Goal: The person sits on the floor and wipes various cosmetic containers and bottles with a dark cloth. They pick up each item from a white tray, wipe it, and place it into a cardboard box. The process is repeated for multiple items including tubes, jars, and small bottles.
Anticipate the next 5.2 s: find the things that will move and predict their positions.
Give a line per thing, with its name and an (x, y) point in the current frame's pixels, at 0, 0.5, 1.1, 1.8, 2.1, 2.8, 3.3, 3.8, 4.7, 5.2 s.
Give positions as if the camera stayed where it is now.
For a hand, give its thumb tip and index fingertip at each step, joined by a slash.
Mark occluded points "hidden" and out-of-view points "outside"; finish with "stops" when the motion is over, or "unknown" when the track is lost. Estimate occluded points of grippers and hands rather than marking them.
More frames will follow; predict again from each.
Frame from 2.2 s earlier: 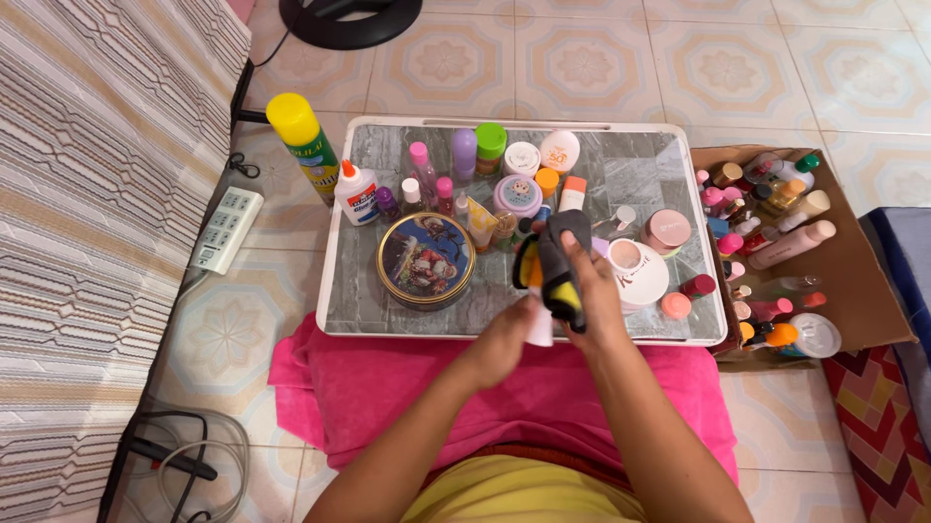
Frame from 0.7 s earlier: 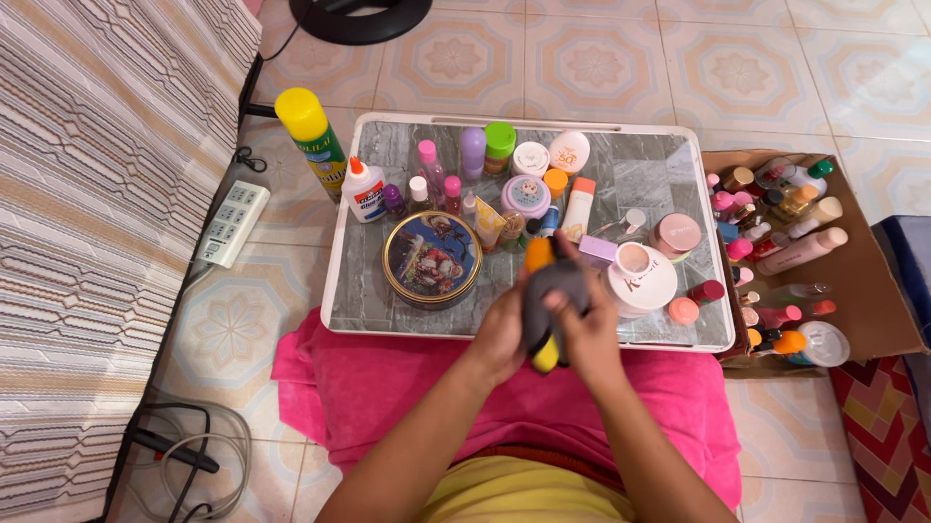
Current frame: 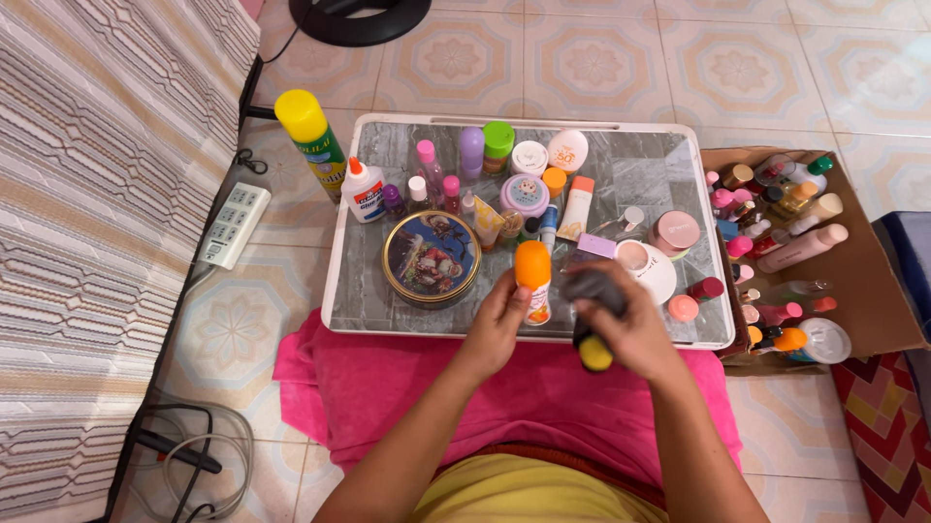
dark gray and yellow cloth: (594, 308) (555, 363) (538, 334) (544, 329) (542, 332) (538, 340) (553, 325) (572, 335) (884, 406) (859, 340)
white bottle with orange cap: (534, 282) (554, 300) (525, 274) (533, 275) (531, 275) (512, 285) (537, 272) (555, 275) (853, 362) (846, 315)
left hand: (524, 291)/(537, 273) (537, 305)/(550, 271) (535, 281)/(510, 242) (476, 240)/(480, 218) (471, 260)/(485, 243) (542, 284)/(537, 238) (530, 267)/(520, 236) (556, 281)/(555, 254) (831, 357)/(855, 338) (773, 295)/(764, 301)
right hand: (579, 308)/(574, 276) (536, 328)/(536, 307) (521, 292)/(529, 272) (519, 298)/(530, 282) (516, 300)/(523, 281) (510, 320)/(511, 292) (529, 299)/(540, 280) (550, 311)/(552, 291) (866, 376)/(906, 359) (850, 318)/(874, 303)

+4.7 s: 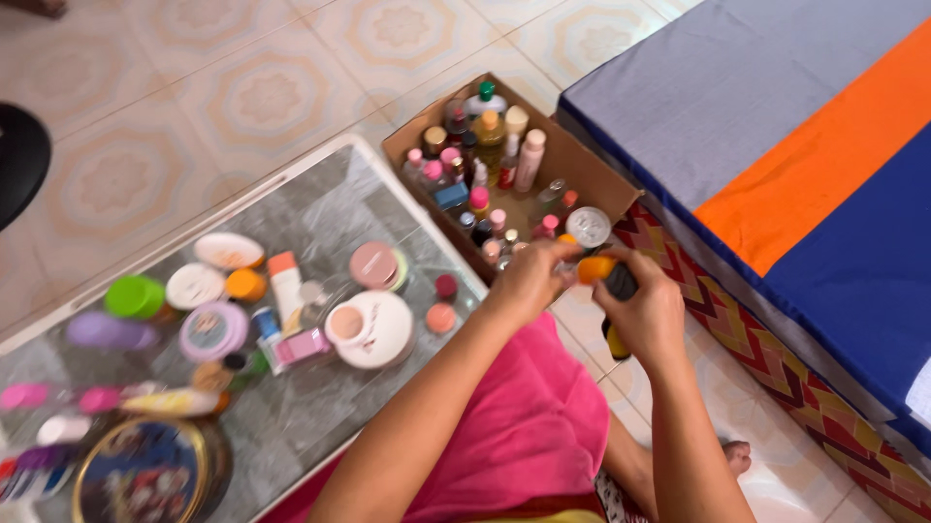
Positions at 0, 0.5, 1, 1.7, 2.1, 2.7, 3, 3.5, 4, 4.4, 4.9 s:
dark gray and yellow cloth: (618, 302) (598, 232) (594, 231) (588, 230) (466, 281) (107, 341) (61, 316) (157, 374) outside (232, 495) (242, 473)
white bottle with orange cap: (588, 270) (582, 212) hidden hidden (555, 237) stops
lavender spray bottle: (111, 331) (111, 331) (111, 331) (111, 331) (111, 331) (111, 331) (92, 334) (136, 345) (240, 458) (277, 440) (275, 470)
left hand: (573, 277)/(578, 248) (539, 220)/(538, 228) (535, 221)/(536, 226) (558, 207)/(557, 213) (440, 285)/(426, 237) (21, 437)/(9, 414) (21, 414)/(15, 391) (152, 383)/(145, 342) (193, 478)/(213, 437) (233, 454)/(250, 424) (223, 468)/(237, 431)
right hand: (594, 285)/(609, 251) (581, 218)/(588, 194) (558, 224)/(549, 212) (577, 197)/(572, 183) (459, 253)/(440, 236) (75, 349)/(19, 319) (89, 334)/(57, 318) (86, 373)/(61, 331) outside/(206, 513) (224, 500)/(203, 465) (220, 485)/(212, 457)

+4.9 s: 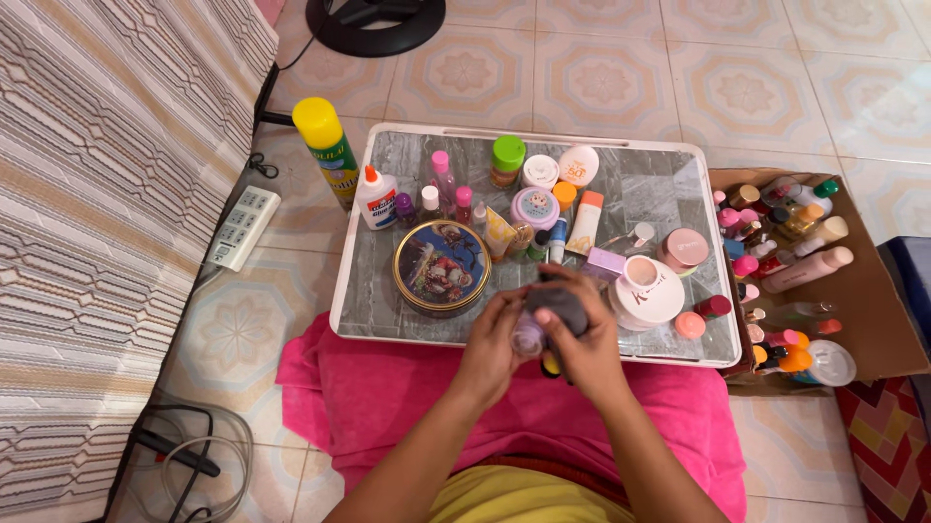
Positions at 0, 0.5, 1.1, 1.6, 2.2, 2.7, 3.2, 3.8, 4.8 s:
dark gray and yellow cloth: (559, 317) (557, 285) (559, 282) (528, 329) (548, 320) (567, 328) (559, 359) (560, 336) (667, 379)
lavender spray bottle: (528, 334) (532, 293) (530, 280) (524, 271) (527, 276) (546, 285) (544, 309) (529, 304) (651, 307)
left hand: (515, 304)/(533, 289) (535, 313)/(529, 307) (529, 285)/(543, 279) (501, 262)/(540, 267) (520, 287)/(520, 263) (549, 285)/(552, 266) (468, 251)/(499, 245) (530, 295)/(520, 277) (655, 311)/(649, 266)
right hand: (542, 312)/(543, 291) (574, 287)/(570, 247) (546, 274)/(550, 238) (536, 345)/(519, 301) (545, 321)/(553, 265) (538, 319)/(551, 289) (544, 320)/(546, 295) (530, 338)/(540, 312) (676, 341)/(665, 313)

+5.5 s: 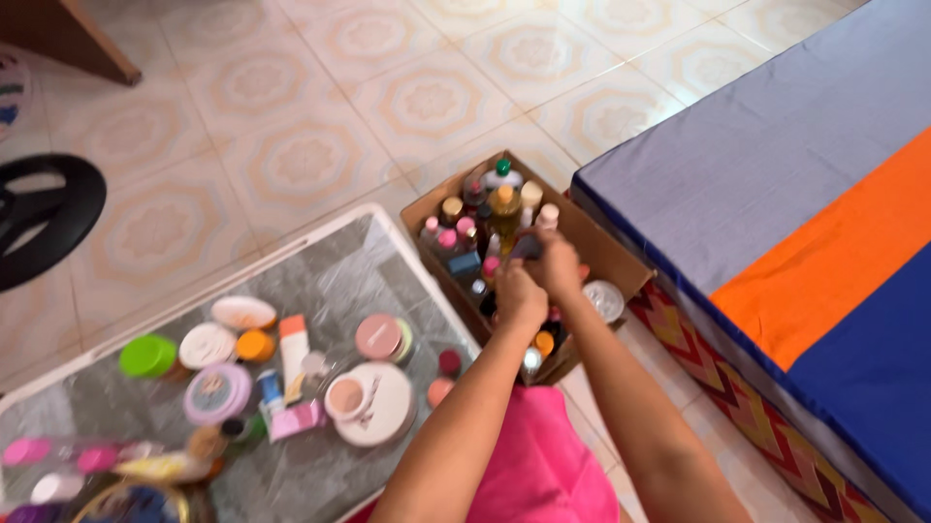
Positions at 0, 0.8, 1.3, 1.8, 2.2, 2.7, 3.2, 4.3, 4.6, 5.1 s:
dark gray and yellow cloth: (529, 250) (530, 227) (385, 298) outside outside outside outside outside (249, 492) outside
lavender spray bottle: (527, 250) hidden hidden (392, 372) stops
clear pink bottle with pink cap: (51, 453) (51, 453) (51, 453) (62, 465) outside (193, 509) hidden outside (301, 503) (306, 522)
left hand: (532, 282)/(523, 259) (531, 235)/(517, 226) (380, 356)/(324, 302) outside outside outside/(197, 515) outside outside outside/(280, 512) outside
right hand: (520, 260)/(524, 233) (533, 234)/(529, 210) (362, 307)/(337, 257) outside outside outside outside outside/(197, 505) (221, 484)/(234, 465) outside/(203, 509)

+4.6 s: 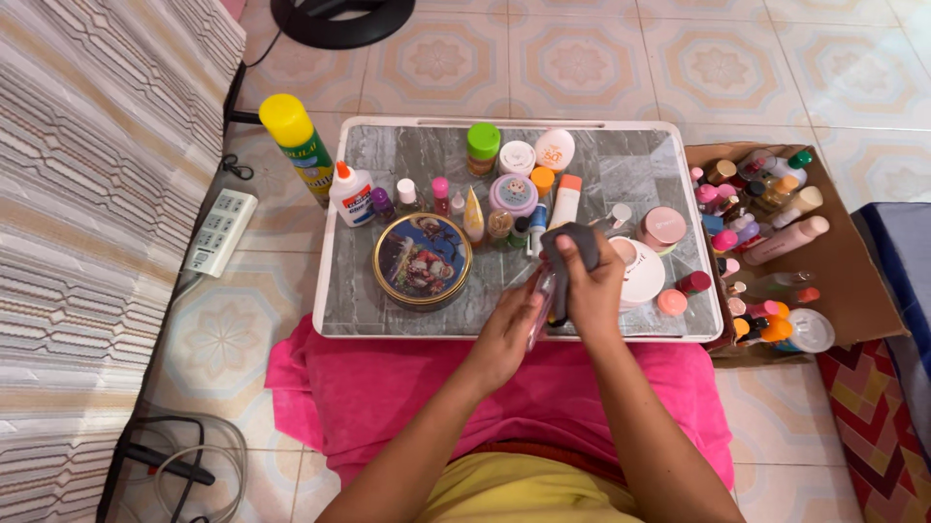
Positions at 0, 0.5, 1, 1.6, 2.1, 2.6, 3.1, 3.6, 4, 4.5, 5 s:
dark gray and yellow cloth: (567, 259) (553, 285) (523, 322) (577, 304) (545, 324) (536, 316) (543, 319) (545, 316) (550, 321) (542, 323) (561, 327)
clear pink bottle with pink cap: (540, 302) (526, 319) (506, 266) (511, 271) (518, 281) (511, 285) (515, 282) (512, 280) (521, 284) (508, 288) (532, 285)
left hand: (531, 298)/(545, 293) (520, 297)/(538, 310) (494, 269)/(513, 256) (498, 278)/(502, 249) (523, 263)/(524, 256) (518, 273)/(489, 264) (510, 280)/(517, 239) (508, 266)/(495, 249) (455, 256)/(469, 243) (504, 273)/(495, 254) (552, 274)/(538, 228)
right hand: (562, 239)/(559, 236) (541, 277)/(558, 245) (516, 333)/(519, 285) (560, 300)/(557, 262) (518, 316)/(529, 295) (515, 312)/(525, 283) (510, 307)/(527, 284) (514, 305)/(533, 282) (519, 303)/(533, 289) (510, 317)/(525, 291) (532, 315)/(544, 289)

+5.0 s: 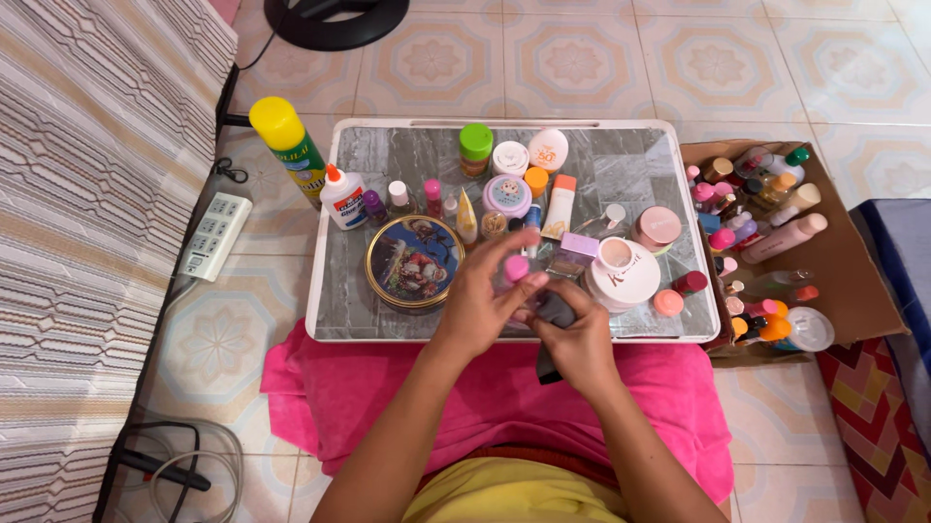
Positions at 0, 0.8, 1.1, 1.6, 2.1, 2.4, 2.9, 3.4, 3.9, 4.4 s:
dark gray and yellow cloth: (553, 328) (649, 345) (770, 378) (881, 319) (846, 307) (831, 302) (811, 295) (781, 273) (832, 290) (833, 257)
clear pink bottle with pink cap: (524, 286) (624, 294) (745, 329) (844, 300) (753, 226) (751, 234) (749, 239) hidden hidden hidden
clear glass bottle with silver cap: (788, 278) (788, 278) (788, 278) (788, 278) (788, 278) (779, 269) (764, 256) (750, 243) (769, 238) hidden
left hand: (540, 275)/(526, 229) (648, 297)/(642, 255) (789, 327)/(787, 302) (840, 302)/(837, 273) (750, 232)/(754, 224) (747, 238)/(754, 231) (743, 239)/(751, 231) (747, 239)/(749, 235) (752, 236)/(755, 231) (847, 248)/(857, 218)
right hand: (524, 316)/(534, 290) (618, 326)/(629, 302) (725, 355)/(737, 322) (854, 309)/(889, 277) (758, 240)/(761, 228) (773, 246)/(771, 228) (777, 250)/(768, 253) (746, 235)/(741, 232) (820, 255)/(835, 261) (849, 233)/(843, 232)

